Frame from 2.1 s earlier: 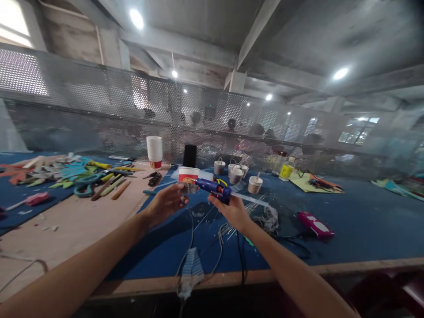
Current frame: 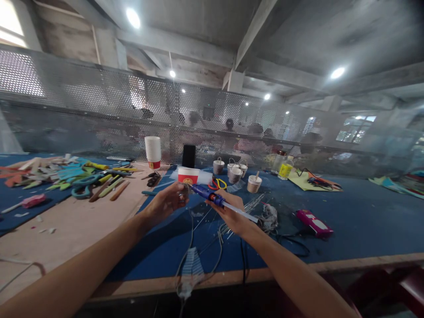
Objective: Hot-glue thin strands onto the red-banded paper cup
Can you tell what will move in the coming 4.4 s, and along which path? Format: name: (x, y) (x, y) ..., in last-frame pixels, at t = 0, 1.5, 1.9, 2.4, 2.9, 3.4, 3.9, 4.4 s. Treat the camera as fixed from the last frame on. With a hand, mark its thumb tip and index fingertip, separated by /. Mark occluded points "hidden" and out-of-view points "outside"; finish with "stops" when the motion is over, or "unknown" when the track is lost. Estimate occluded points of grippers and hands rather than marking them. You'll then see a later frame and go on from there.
blue hot glue gun: (209, 195) (211, 193) (211, 191) (211, 192) (211, 191) (217, 186) (225, 183) (218, 196)
left hand: (185, 188)/(184, 191) (182, 187)/(182, 188) (181, 186)/(182, 186) (181, 187)/(184, 186) (179, 186)/(183, 184) (180, 185)/(188, 182) (179, 185)/(184, 181) (181, 186)/(183, 184)
right hand: (208, 201)/(212, 202) (211, 199)/(213, 200) (212, 198)/(215, 200) (211, 199)/(214, 201) (212, 197)/(217, 201) (211, 193)/(215, 202) (222, 185)/(225, 190) (218, 198)/(232, 206)

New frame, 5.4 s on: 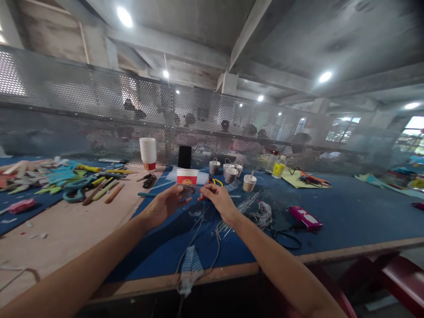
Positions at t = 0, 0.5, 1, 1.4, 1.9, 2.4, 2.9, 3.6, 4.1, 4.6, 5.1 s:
red-banded paper cup: (187, 181) (188, 182) (190, 183) (190, 183) (192, 185) (193, 186) (194, 185) (196, 184) (197, 185) (196, 186) (187, 180)
left hand: (184, 188)/(191, 187) (185, 188)/(194, 186) (185, 190)/(192, 187) (185, 191)/(195, 188) (187, 192)/(195, 189) (187, 192)/(196, 188) (188, 191)/(196, 190) (194, 194)/(198, 190) (194, 193)/(197, 191) (192, 192)/(197, 193) (187, 187)/(191, 187)
right hand: (199, 188)/(200, 192) (203, 186)/(204, 190) (203, 188)/(205, 191) (203, 189)/(205, 191) (203, 190)/(205, 192) (201, 191)/(205, 193) (202, 191)/(205, 192) (201, 190)/(205, 192) (200, 193)/(204, 195) (200, 192)/(203, 196) (194, 196)/(194, 198)

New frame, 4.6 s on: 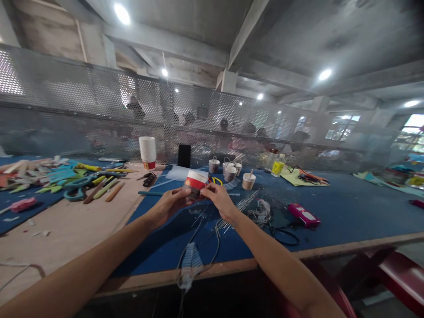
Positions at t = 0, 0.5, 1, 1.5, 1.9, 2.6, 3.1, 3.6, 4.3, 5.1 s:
red-banded paper cup: (195, 184) (187, 179) (184, 174) (184, 174) (181, 172) (185, 174) stops
blue hot glue gun: hidden hidden hidden (215, 196) (226, 168) (218, 180) (211, 188) stops
thin gray string: (197, 227) (198, 224) (184, 221) (179, 221) (174, 222) stops
left hand: (192, 190)/(197, 191) (187, 185)/(191, 185) (183, 184)/(189, 182) (181, 181)/(183, 185) (178, 179)/(182, 184) (181, 182)/(184, 186) stops
right hand: (200, 190)/(203, 194) (194, 194)/(194, 196) (201, 191)/(201, 191) (216, 202)/(225, 205) (226, 176)/(225, 179) unknown

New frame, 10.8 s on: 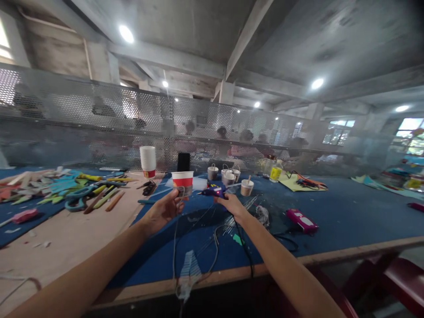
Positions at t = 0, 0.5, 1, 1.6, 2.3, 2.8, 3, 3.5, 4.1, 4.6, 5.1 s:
red-banded paper cup: (182, 184) (184, 184) (183, 184) (186, 186) (188, 187) (189, 188) (190, 189) (190, 190) (190, 189) (192, 189) (188, 189)
blue hot glue gun: (216, 192) (210, 205) (208, 204) stops
thin gray string: (176, 233) (177, 236) (179, 233) (194, 228) (194, 229) (194, 230) (195, 229) (195, 229) (195, 228) (195, 229) (190, 233)
left hand: (180, 192)/(182, 191) (183, 193)/(185, 192) (182, 191)/(188, 190) (183, 193)/(191, 189) (184, 193)/(192, 189) (184, 195)/(193, 190) (185, 196)/(193, 191) (186, 197)/(193, 192) (186, 195)/(195, 193) (189, 196)/(193, 193) (189, 196)/(192, 193)
right hand: (213, 198)/(216, 201) (215, 204)/(220, 205) (182, 202)/(184, 203) (202, 188)/(203, 192) (202, 189)/(203, 192) (202, 190)/(204, 193) (201, 190)/(203, 194) (201, 191)/(203, 195) (201, 191)/(202, 194) (203, 190)/(204, 194) (197, 195)/(198, 197)

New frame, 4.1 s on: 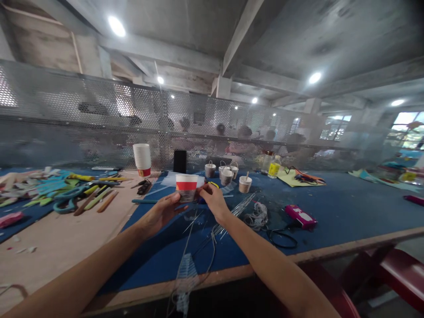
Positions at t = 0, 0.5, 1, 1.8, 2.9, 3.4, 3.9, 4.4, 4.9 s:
red-banded paper cup: (186, 187) (188, 188) (183, 188) (185, 188) (177, 185) (177, 183) (178, 183) stops
blue hot glue gun: (201, 201) (201, 201) (201, 201) (201, 201) (201, 201) (201, 201) (209, 203) (220, 177) (216, 188)
thin gray string: (191, 228) (192, 229) (187, 233) (189, 235) (182, 238) (180, 235) stops
left hand: (181, 194)/(191, 191) (185, 195)/(189, 192) (185, 194)/(189, 192) (184, 196)/(189, 194) (179, 191)/(182, 188) (178, 191)/(183, 189) (179, 192)/(179, 195) (179, 191)/(181, 192) (182, 194)/(184, 192)
right hand: (197, 189)/(199, 193) (200, 188)/(201, 192) (194, 193)/(195, 195) (196, 193)/(198, 195) (181, 207)/(184, 210) (209, 195)/(212, 197) (215, 204)/(225, 209) (221, 184)/(222, 185) (213, 196)/(212, 197)

